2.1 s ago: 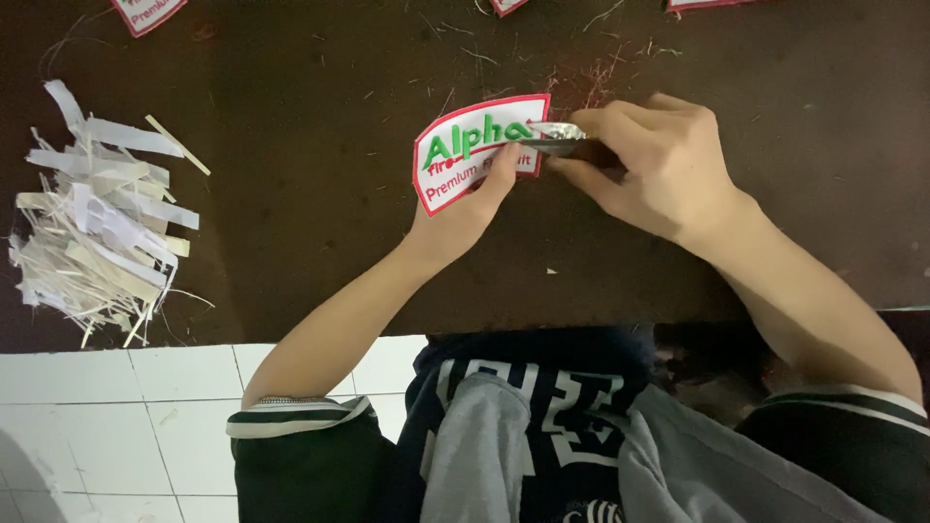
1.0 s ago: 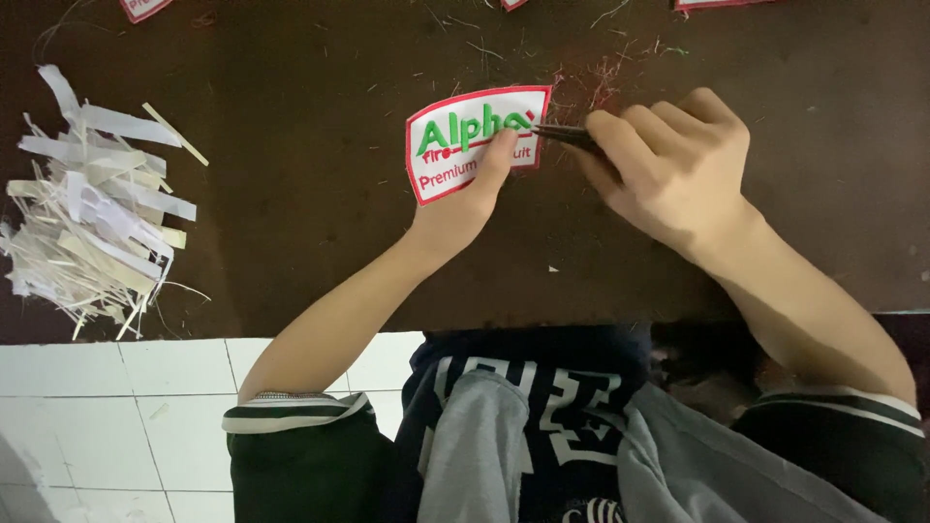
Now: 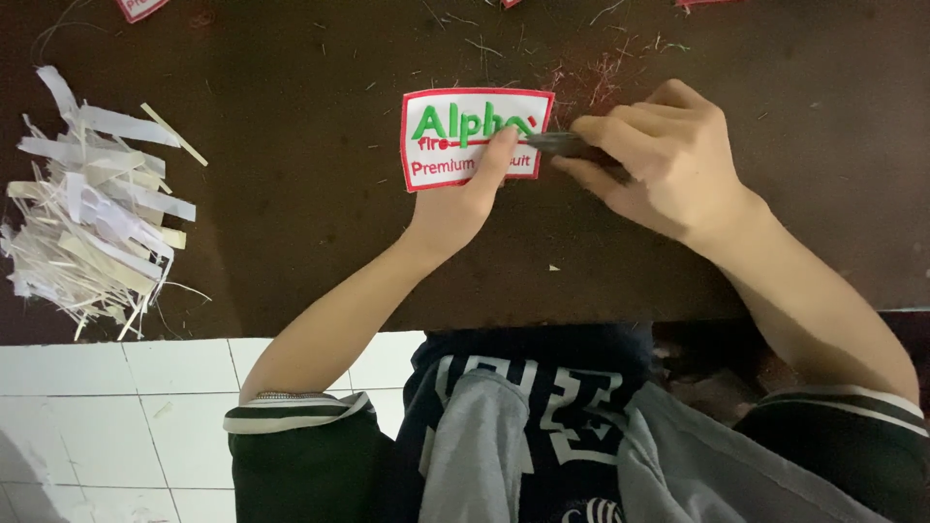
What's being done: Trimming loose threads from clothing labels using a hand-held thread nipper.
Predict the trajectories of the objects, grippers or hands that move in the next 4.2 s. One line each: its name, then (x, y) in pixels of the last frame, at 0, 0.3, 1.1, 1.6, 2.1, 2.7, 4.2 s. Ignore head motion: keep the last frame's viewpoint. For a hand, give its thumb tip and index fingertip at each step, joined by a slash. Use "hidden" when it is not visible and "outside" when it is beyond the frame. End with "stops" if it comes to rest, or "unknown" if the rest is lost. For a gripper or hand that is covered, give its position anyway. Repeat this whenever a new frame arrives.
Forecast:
red-bordered white Alpha embroidered label: (475, 137) (470, 133) (466, 131) (443, 115) (449, 125) (453, 130) (558, 127)
metal thread nipper with yellow handle: (571, 144) (621, 121) (602, 134) (619, 123) (565, 196) (559, 187) (591, 156)
left hand: (513, 139)/(514, 147) (512, 135)/(507, 123) (509, 129)/(508, 149) (479, 109)/(502, 143) (513, 135)/(500, 142) (516, 140)/(510, 142) (526, 136)/(537, 116)
right hand: (554, 155)/(585, 134) (599, 137)/(615, 115) (551, 160)/(561, 122) (586, 130)/(606, 125) (533, 188)/(549, 210) (528, 189)/(543, 212) (591, 148)/(591, 101)

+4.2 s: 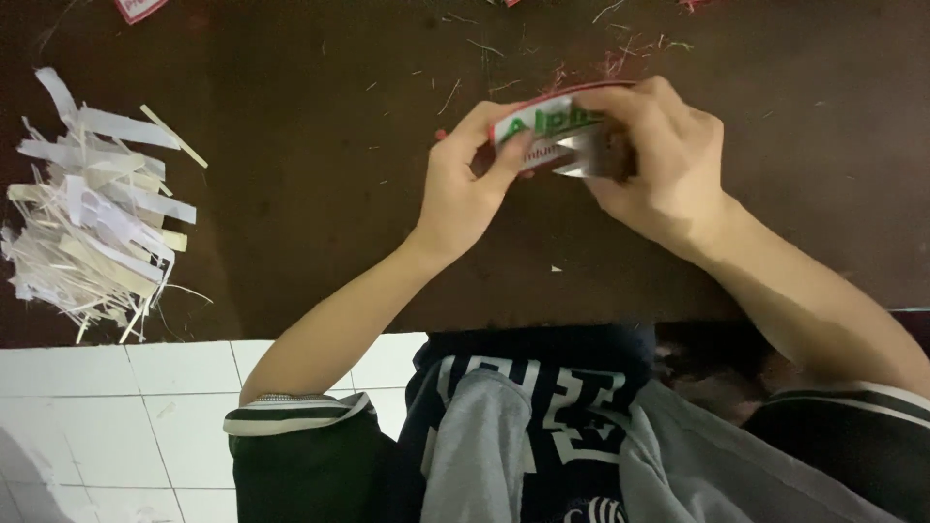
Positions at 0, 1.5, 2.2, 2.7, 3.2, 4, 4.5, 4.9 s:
red-bordered white Alpha embroidered label: (559, 126) (534, 123) (541, 126) (538, 112) (540, 129) (541, 101) (535, 94) (552, 101)
metal thread nipper with yellow handle: (593, 155) (576, 126) (574, 127) (593, 122) (576, 127) (557, 173) (569, 196) (581, 167)
left hand: (528, 136)/(538, 116) (513, 122)/(522, 111) (518, 124)/(526, 121) (498, 111)/(521, 116) (507, 117)/(529, 125) (491, 111)/(522, 115) (493, 110)/(521, 112) (519, 133)/(530, 106)
right hand: (592, 147)/(593, 100) (555, 145)/(589, 119) (553, 148)/(589, 131) (563, 140)/(598, 111) (553, 142)/(576, 121) (548, 198)/(559, 151) (543, 203)/(543, 120) (589, 160)/(571, 106)

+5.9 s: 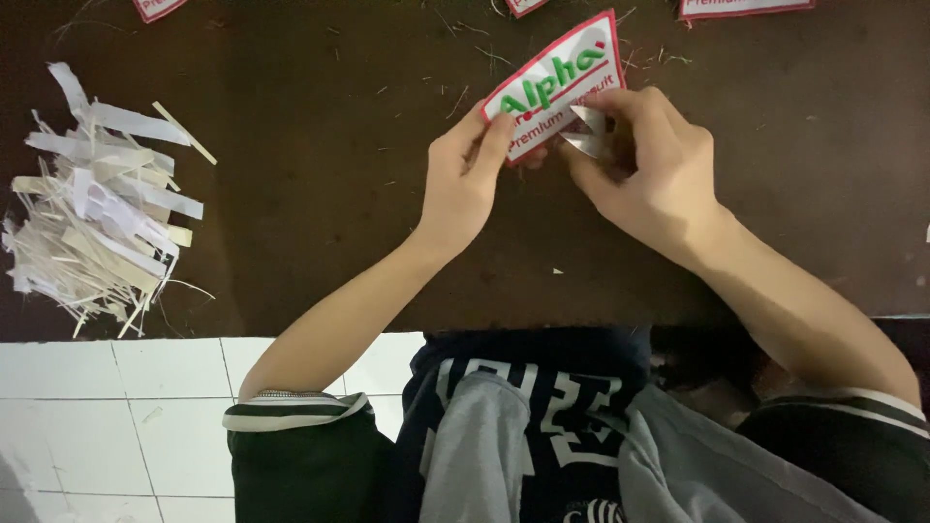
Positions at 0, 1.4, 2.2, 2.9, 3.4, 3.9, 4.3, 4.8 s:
metal thread nipper with yellow handle: (603, 138) (582, 141) (571, 149) (574, 147) (576, 145) (574, 146) stops
left hand: (510, 118)/(536, 114) (509, 122)/(527, 110) (518, 130)/(526, 128) (524, 130)/(530, 136) (520, 126)/(529, 130) (520, 129)/(528, 127) (522, 129)/(529, 140) (523, 131)/(531, 122)
right hand: (567, 144)/(597, 102) (571, 154)/(603, 149) (563, 162)/(581, 142) (568, 159)/(584, 143) (566, 161)/(590, 136) (565, 158)/(590, 137) (568, 156)/(583, 142) (561, 160)/(593, 151)

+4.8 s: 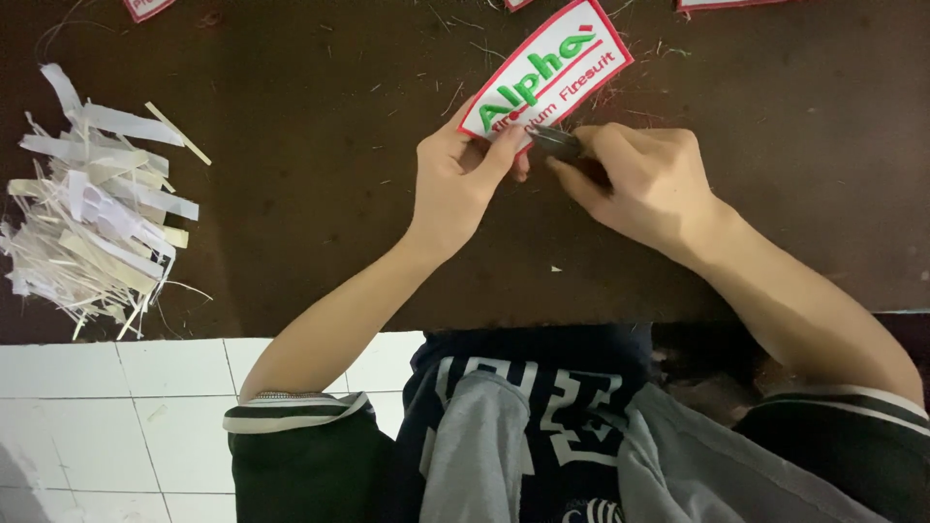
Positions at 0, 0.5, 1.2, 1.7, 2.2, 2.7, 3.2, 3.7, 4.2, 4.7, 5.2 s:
left hand: (520, 130)/(528, 121) (519, 134)/(526, 121) (518, 135)/(523, 132) (515, 134)/(522, 133) (519, 132)/(532, 129) (516, 128)/(535, 139) (519, 135)/(529, 138) (518, 131)/(517, 134) (525, 137)/(527, 133) (519, 131)/(521, 116) (526, 136)/(526, 130)
right hand: (559, 158)/(592, 149) (563, 149)/(592, 154) (560, 159)/(581, 137) (566, 163)/(581, 145) (564, 155)/(588, 140) (564, 155)/(588, 140) (553, 159)/(577, 141) (542, 157)/(569, 135) (556, 152)/(574, 137) (554, 158)/(583, 129) (561, 154)/(579, 139)

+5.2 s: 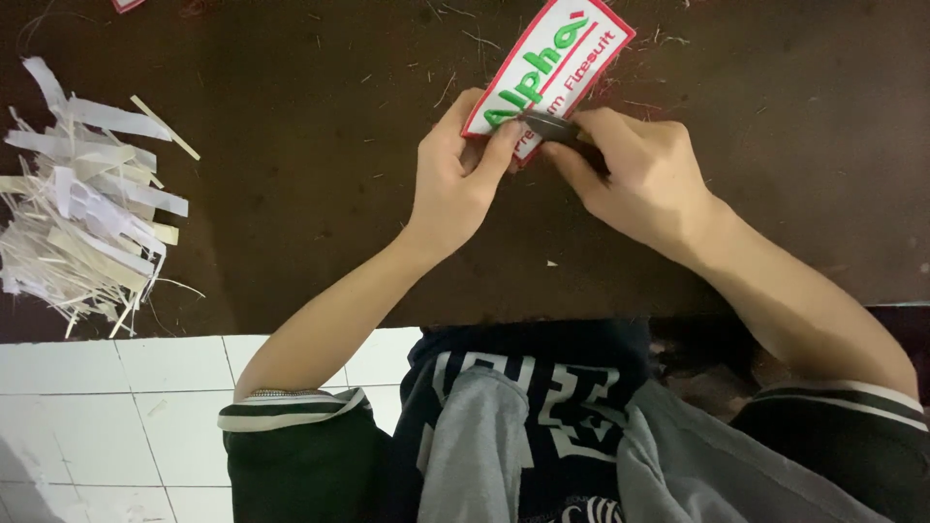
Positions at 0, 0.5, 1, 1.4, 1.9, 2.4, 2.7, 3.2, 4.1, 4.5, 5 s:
red-bordered white Alpha embroidered label: (548, 73) (549, 74) (544, 94) (540, 97) (542, 93) (544, 93) (548, 91) (566, 99) (558, 93) stops
metal thread nipper with yellow handle: (564, 131) (565, 130) (648, 108) (614, 89) (621, 89) (635, 88) (642, 83) (642, 93) (581, 132) (570, 135) (580, 130)
left hand: (519, 127)/(519, 121) (515, 127)/(518, 121) (505, 126)/(512, 128) (511, 121)/(514, 117) (510, 120)/(514, 108) (515, 128)/(520, 115) (483, 112)/(508, 124) (499, 117)/(505, 133) (496, 116)/(513, 119) stops
right hand: (556, 145)/(574, 129) (553, 147)/(573, 122) (597, 104)/(652, 21) (589, 99)/(599, 101) (600, 98)/(616, 111) (602, 92)/(626, 120) (609, 86)/(650, 120) (606, 114)/(656, 68) (559, 141)/(605, 144) (553, 153)/(591, 141) (559, 153)/(595, 134)

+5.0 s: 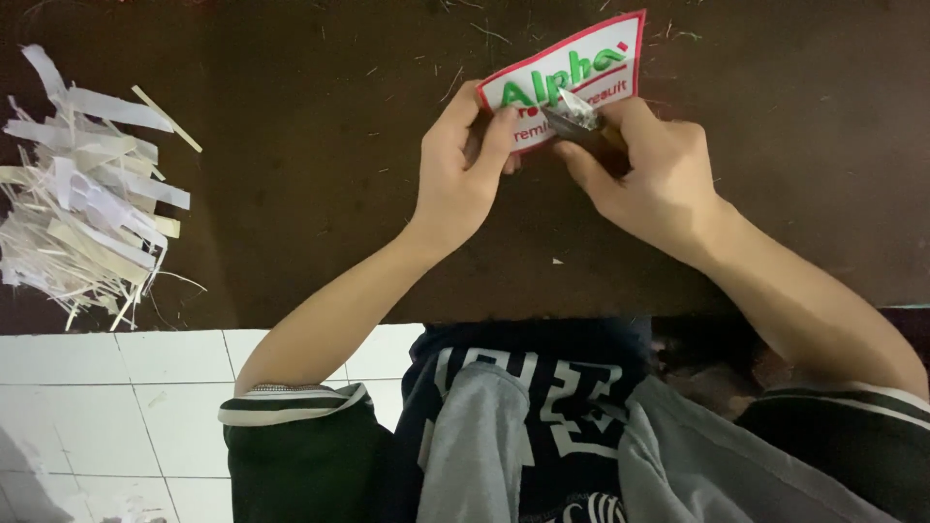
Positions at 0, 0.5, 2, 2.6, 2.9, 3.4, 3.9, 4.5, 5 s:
metal thread nipper with yellow handle: (589, 126) (584, 134) (579, 134) (578, 137) (576, 131) (577, 132) (570, 138) (573, 136) (567, 141)
left hand: (511, 113)/(522, 112) (512, 119)/(520, 117) (517, 122)/(528, 121) (518, 123)/(524, 136) (516, 119)/(526, 106) (517, 122)/(518, 143) (518, 124)/(528, 132) stops
right hand: (566, 149)/(604, 131) (564, 148)/(598, 130) (557, 144)/(601, 130) (554, 141)/(601, 139) (558, 148)/(595, 125) (557, 145)/(598, 124) (553, 141)/(584, 135) (554, 143)/(587, 136) (555, 152)/(587, 144)

